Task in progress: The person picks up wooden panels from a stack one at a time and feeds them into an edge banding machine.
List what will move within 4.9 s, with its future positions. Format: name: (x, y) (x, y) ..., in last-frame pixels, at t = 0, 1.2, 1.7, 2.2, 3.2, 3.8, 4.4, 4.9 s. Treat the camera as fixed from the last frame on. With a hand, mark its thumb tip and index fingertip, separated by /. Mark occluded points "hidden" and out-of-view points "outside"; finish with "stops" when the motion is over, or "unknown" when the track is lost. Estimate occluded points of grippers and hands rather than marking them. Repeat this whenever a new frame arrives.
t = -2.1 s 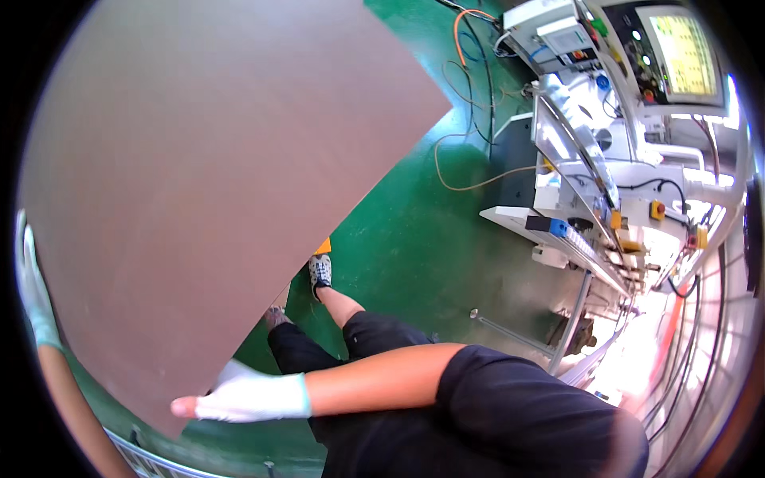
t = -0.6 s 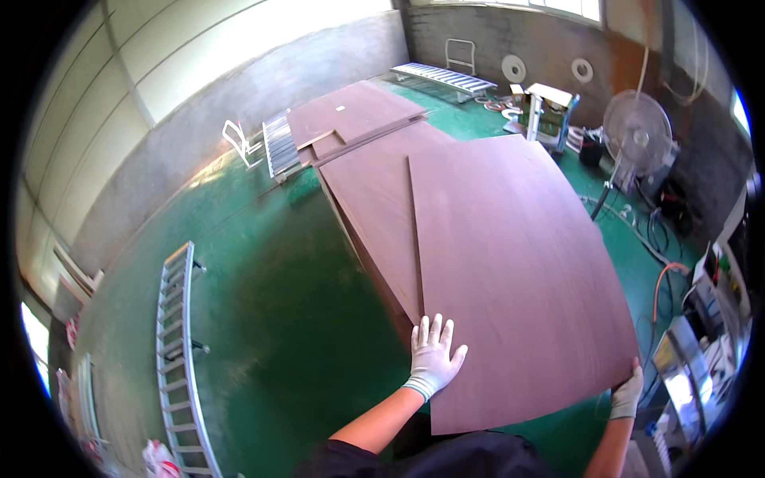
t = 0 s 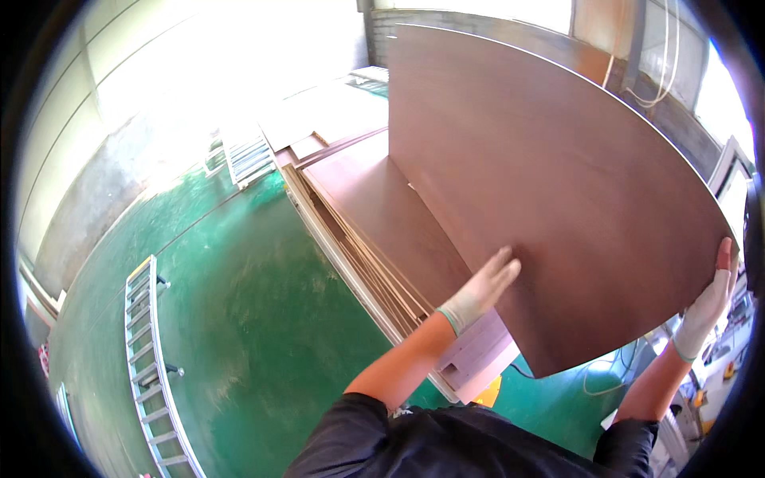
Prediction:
large notched brown wooden panel: (544, 197) (524, 377) (509, 378) (450, 322) (566, 450) outside (627, 440) (645, 434)
left hand: (518, 268)/(509, 251) (373, 368)/(396, 372) (377, 387)/(402, 395) (297, 309)/(320, 307) (469, 377)/(479, 376) (551, 395)/(553, 398) (588, 378)/(588, 383) (608, 384)/(601, 388)
right hand: (732, 251)/(722, 230) (471, 458)/(482, 439) (522, 427)/(510, 419) (540, 427)/(530, 424) outside outside outside outside

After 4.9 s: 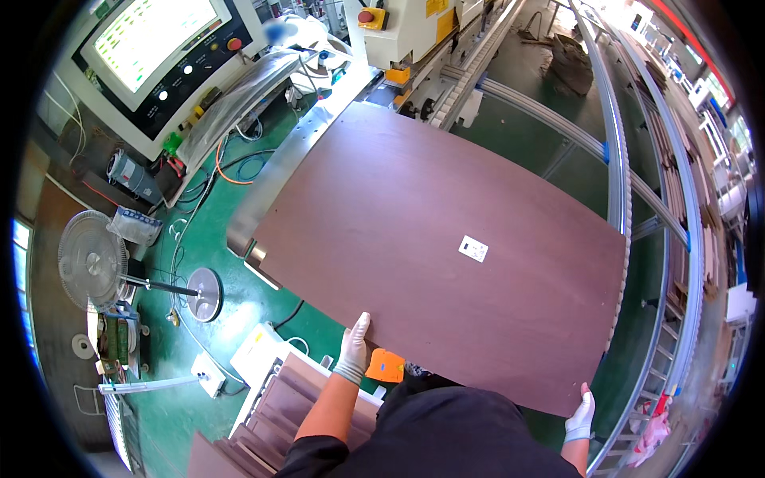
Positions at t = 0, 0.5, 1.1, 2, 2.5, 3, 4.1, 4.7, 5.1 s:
large notched brown wooden panel: (454, 253) (468, 210) (487, 173) (555, 21) stops
grooved brown wooden panel: outside outside outside outside outside outside (324, 454) (363, 384) (431, 320)
left hand: (364, 314)/(370, 306) (330, 243)/(310, 222) (356, 197)/(323, 189) (360, 270)/(342, 250) outside outside outside outside/(339, 476) (314, 405)/(321, 395)
right hand: (587, 385)/(581, 382) (607, 342)/(596, 347) (623, 278)/(611, 280) (471, 303)/(468, 300) (515, 256)/(516, 263) (480, 357)/(475, 350) (391, 349)/(390, 345) (545, 306)/(533, 310) (593, 340)/(581, 340)

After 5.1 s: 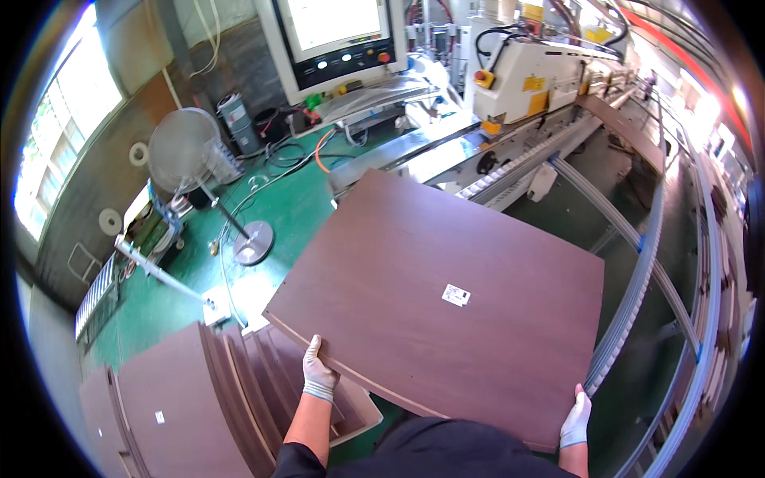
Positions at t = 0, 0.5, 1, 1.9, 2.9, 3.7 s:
grooved brown wooden panel: (448, 301) (466, 264) (478, 241) (527, 212) (551, 174) hidden
left hand: (315, 335)/(325, 332) (351, 258)/(348, 263) (370, 233)/(364, 240) (417, 220)/(417, 229) (337, 383)/(341, 382) outside
right hand: (580, 384)/(569, 383) (542, 387)/(528, 383) (554, 368)/(543, 370) (606, 304)/(600, 304) (492, 331)/(493, 342) (373, 311)/(359, 250)

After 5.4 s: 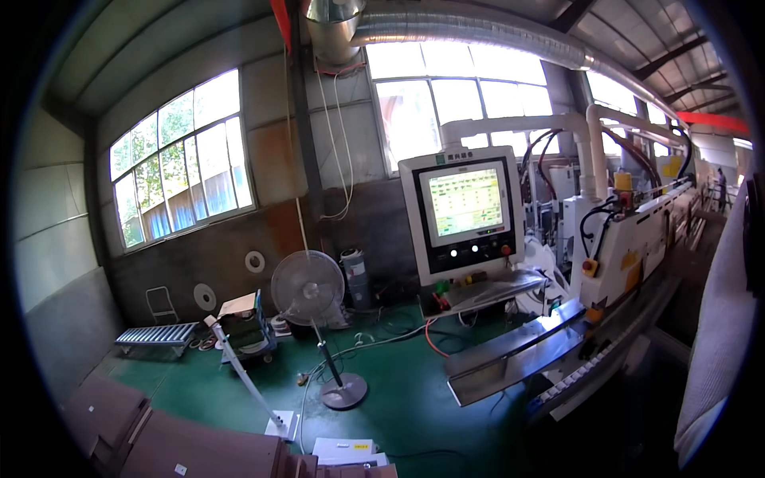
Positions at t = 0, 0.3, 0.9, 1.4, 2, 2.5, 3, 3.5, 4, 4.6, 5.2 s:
brown wooden panel with label: (201, 454) (201, 454) outside hidden outside outside outside outside (545, 461) (579, 417) (609, 363)
right hand: (595, 364)/(625, 286) (613, 371)/(639, 290) (518, 477)/(514, 477) outside outside outside outside outside unknown

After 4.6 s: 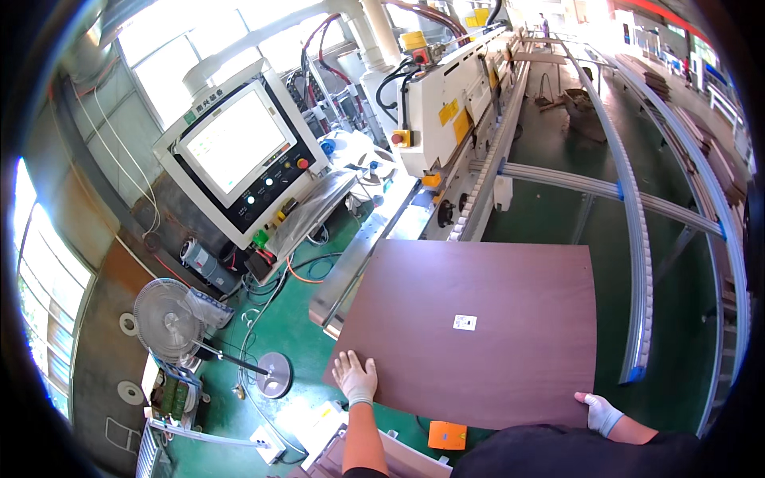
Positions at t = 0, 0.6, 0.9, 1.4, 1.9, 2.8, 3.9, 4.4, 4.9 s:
brown wooden panel with label: (469, 329) (475, 260) (479, 230) (497, 216) (548, 74) stops
left hand: (369, 362)/(347, 352) (367, 319)/(353, 309) (377, 305)/(358, 297) (382, 307)/(359, 300) (470, 434)/(467, 439) outside outside outside outside
right hand: (580, 395)/(568, 397) (571, 369)/(565, 374) (575, 346)/(583, 353) (593, 283)/(585, 287) (542, 300)/(531, 318) (498, 362)/(498, 368) (516, 385)/(515, 381) (563, 347)/(563, 347) (557, 363)/(555, 365)

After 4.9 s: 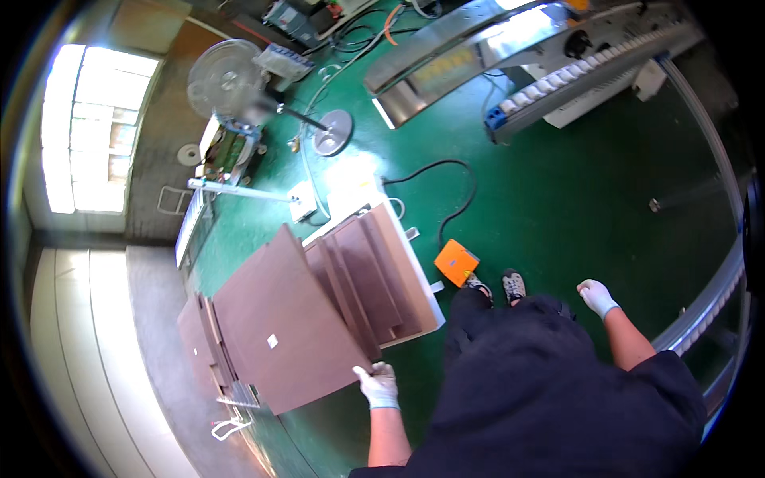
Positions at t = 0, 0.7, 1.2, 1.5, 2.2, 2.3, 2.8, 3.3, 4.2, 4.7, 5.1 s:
brown wooden panel with label: (285, 332) (309, 370) (311, 357) (335, 316) (440, 196) (448, 188) (504, 142) (548, 189) (575, 120) (599, 90) (625, 84)
left hand: (352, 371)/(369, 364) (430, 435)/(446, 425) (393, 435)/(400, 428) (351, 398)/(366, 387) (361, 274)/(372, 272) (367, 266)/(381, 263) (466, 253)/(472, 257) (469, 259)/(479, 270) (469, 174)/(464, 188) (472, 126)/(487, 133) (484, 130)/(492, 134)
right hand: (580, 290)/(578, 289) (354, 276)/(362, 260) (419, 276)/(433, 270) (472, 253)/(480, 246) (583, 231)/(582, 232) (590, 222)/(589, 227) (582, 256)/(575, 247) (589, 342)/(577, 323) (604, 303)/(597, 299) (645, 282)/(636, 283) (683, 248)/(672, 246)

